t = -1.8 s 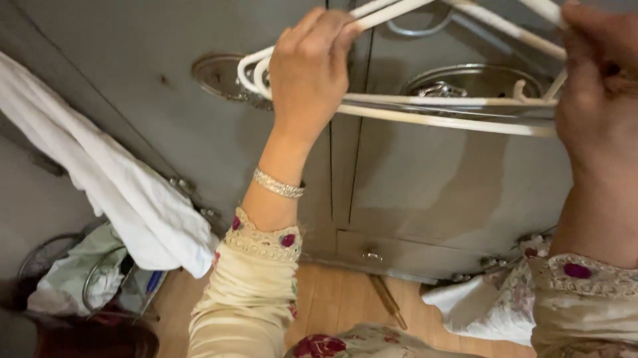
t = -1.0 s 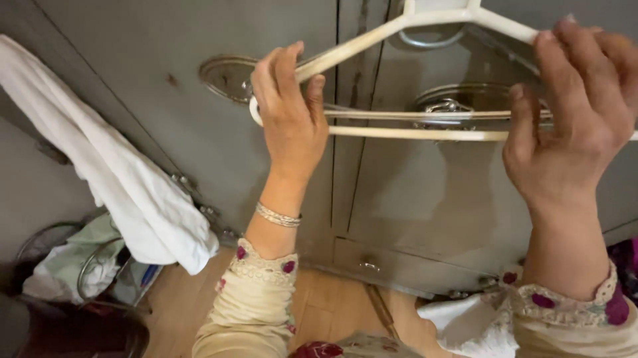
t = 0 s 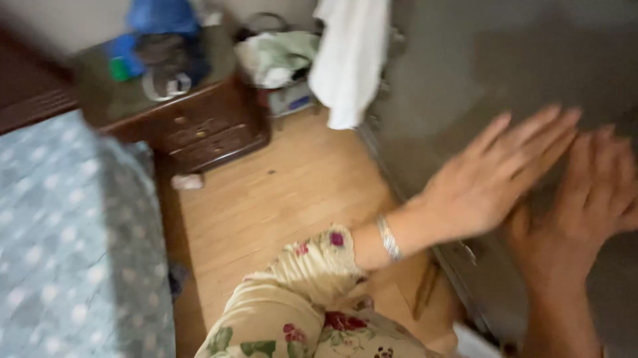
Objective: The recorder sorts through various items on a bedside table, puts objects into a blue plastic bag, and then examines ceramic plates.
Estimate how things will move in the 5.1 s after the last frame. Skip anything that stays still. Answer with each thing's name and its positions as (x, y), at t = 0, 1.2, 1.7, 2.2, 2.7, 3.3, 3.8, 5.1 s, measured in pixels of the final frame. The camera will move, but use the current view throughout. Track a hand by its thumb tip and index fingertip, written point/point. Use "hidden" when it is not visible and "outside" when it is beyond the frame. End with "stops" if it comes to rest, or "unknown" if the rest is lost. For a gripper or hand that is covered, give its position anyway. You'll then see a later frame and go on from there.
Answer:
left hand: (517, 169)/(565, 132) outside outside outside outside (125, 307)/(102, 291) (161, 206)/(146, 190) (137, 76)/(134, 65)
right hand: (527, 184)/(583, 140) outside outside outside outside (148, 302)/(107, 288) (178, 212)/(149, 185) (146, 89)/(135, 64)

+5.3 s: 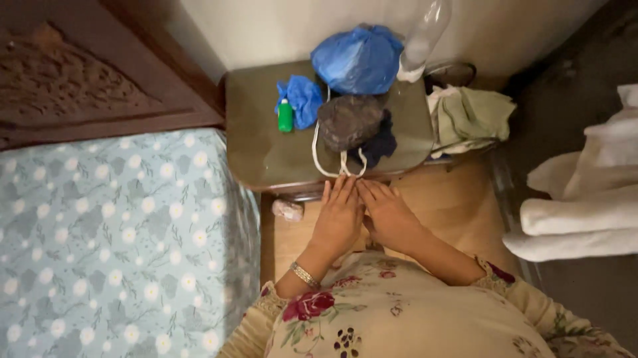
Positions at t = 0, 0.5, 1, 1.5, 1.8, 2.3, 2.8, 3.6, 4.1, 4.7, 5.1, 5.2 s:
large knotted blue plastic bag: (357, 61) (357, 61) (357, 61) (359, 70) (359, 74) (355, 51) (425, 93) (515, 72) (479, 96) (478, 103) stops
left hand: (361, 207)/(357, 184) (365, 140)/(358, 116) (345, 67)/(338, 42) (349, 73)/(343, 44) (341, 79)/(340, 69) (330, 54)/(334, 46) (420, 97)/(419, 87) (491, 73)/(498, 64) (471, 114)/(471, 101) (430, 101)/(427, 80) (337, 99)/(326, 88) (322, 104)/(311, 95)
right hand: (366, 219)/(359, 183) (373, 144)/(365, 110) (364, 52)/(384, 22) (355, 62)/(375, 34) (361, 68)/(371, 42) (370, 40)/(373, 27) (455, 67)/(453, 49) (538, 63)/(542, 51) (477, 132)/(476, 124) (428, 107)/(417, 91) (362, 99)/(355, 76) (357, 102)/(350, 86)

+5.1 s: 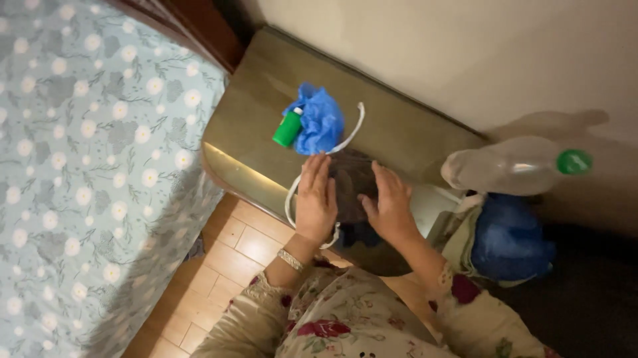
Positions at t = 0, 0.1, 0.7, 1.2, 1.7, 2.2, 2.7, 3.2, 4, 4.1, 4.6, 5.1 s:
brown patterned zip pouch: (351, 185) (345, 184) (377, 152) (391, 142) stops
dark wooden drawer: hidden hidden hidden hidden hidden hidden hidden (292, 226) (286, 253) (286, 251) (271, 252) (271, 252)
left hand: (331, 180)/(328, 158) (313, 171)/(307, 151) (285, 139)/(281, 122) (286, 183)/(287, 170) (303, 241)/(304, 243) (304, 265)/(301, 262) (296, 252)/(294, 227) (288, 253)/(296, 237) (268, 289)/(276, 272) (269, 289)/(274, 276) (271, 223)/(269, 222) (284, 143)/(284, 120)
right hand: (362, 196)/(373, 164) (358, 188)/(364, 164) (394, 147)/(397, 139) (359, 166)/(375, 145) (301, 239)/(297, 231) (297, 273)/(307, 249) (286, 265)/(299, 230) (279, 261)/(298, 234) (246, 310)/(272, 270) (251, 304)/(271, 273) (278, 241)/(283, 213) (295, 160)/(294, 128)

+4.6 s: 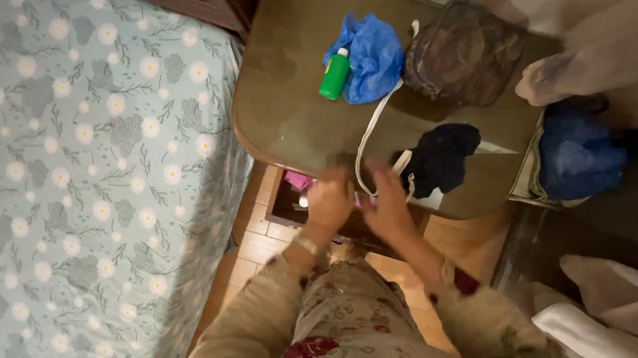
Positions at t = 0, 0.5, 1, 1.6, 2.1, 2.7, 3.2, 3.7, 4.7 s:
small crumpled blue plastic bag: (369, 58) (369, 58) (369, 59) (359, 70) (352, 160) (381, 199) (436, 202) stops
small green bottle with white cap: (335, 76) (335, 76) (345, 75) (349, 110) hidden hidden hidden hidden hidden
dark navy cloth: (441, 159) (441, 159) (441, 159) (441, 159) (441, 159) (441, 159) (441, 159) (397, 179) (393, 222)
white fabric cord: (365, 157) (365, 157) (365, 157) (365, 157) (365, 157) (365, 157) (365, 157) (385, 159) (393, 155)
left hand: (349, 178)/(345, 178) (336, 87)/(333, 58) (349, 87)/(339, 48) (352, 104)/(335, 105) (354, 191)/(342, 180) (378, 236)/(374, 224) (395, 183)/(381, 150) (365, 212)/(375, 201) (367, 191)/(358, 188)
right hand: (364, 196)/(369, 161) (357, 101)/(354, 60) (348, 121)/(358, 76) (351, 128)/(363, 92) (353, 222)/(358, 190) (396, 229)/(391, 214) (423, 177)/(459, 147) (398, 224)/(394, 198) (429, 150)/(430, 149)

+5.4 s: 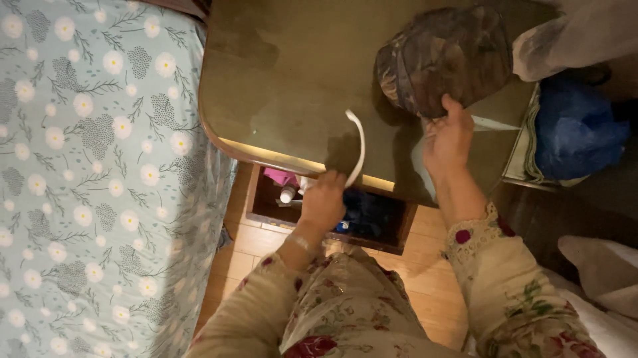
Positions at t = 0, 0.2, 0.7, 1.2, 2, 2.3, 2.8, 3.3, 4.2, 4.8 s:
brown patterned zip pouch: (445, 60) (437, 71) (438, 68) (438, 68) (438, 68) (438, 68) (438, 68) (438, 68) (456, 65) (465, 90)
small crumpled blue plastic bag: (345, 221) (345, 221) (345, 221) (339, 197) (355, 212) hidden hidden hidden hidden hidden
white fabric cord: (359, 159) (347, 209) (311, 194) (318, 196) (328, 197) hidden hidden hidden hidden hidden
dark wooden drawer: (331, 210) (331, 210) (331, 210) (331, 210) (332, 213) (337, 189) (337, 171) hidden hidden hidden
left hand: (335, 196)/(338, 183) (333, 232)/(330, 214) (336, 222)/(337, 211) (328, 192)/(327, 178) (336, 231)/(336, 223) (340, 204)/(342, 193) (336, 183)/(336, 173) (356, 195)/(349, 165) (454, 96)/(458, 51) (474, 119)/(464, 101)
right hand: (450, 99)/(446, 106) (441, 114)/(434, 122) (351, 231)/(341, 216) (356, 208)/(363, 187) (355, 251)/(350, 243) (361, 215)/(359, 199) (356, 198)/(360, 173) (366, 198)/(373, 175) (461, 130)/(501, 89) (461, 137)/(496, 87)

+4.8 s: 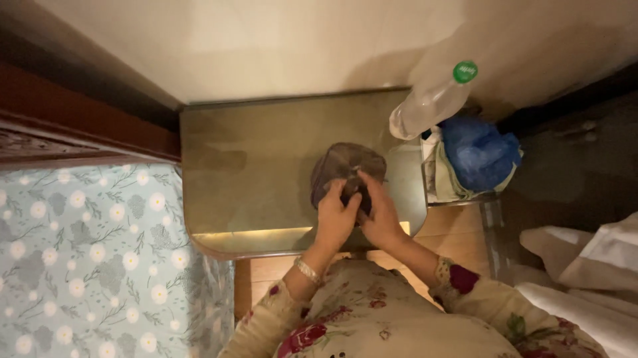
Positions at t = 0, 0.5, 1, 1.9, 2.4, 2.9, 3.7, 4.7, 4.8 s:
brown patterned zip pouch: (348, 176) (346, 190) (272, 157) (188, 108) (192, 112) stops
clear plastic bottle with green cap: (432, 102) (432, 102) (432, 102) (432, 102) (432, 102) (432, 102) (420, 111) (303, 233) (294, 255)
left hand: (358, 193)/(350, 183) (356, 206)/(343, 189) (276, 194)/(256, 181) (198, 158)/(171, 147) (267, 174)/(248, 156) (364, 163)/(356, 130) (440, 131)/(416, 92) (283, 319)/(241, 300) (269, 356)/(229, 337)
right hand: (358, 205)/(362, 171) (357, 218)/(344, 196) (270, 151)/(262, 154) (214, 112)/(209, 83) (268, 174)/(264, 148) (375, 186)/(389, 166) (388, 115)/(401, 95) (271, 309)/(257, 298) (264, 337)/(249, 330)

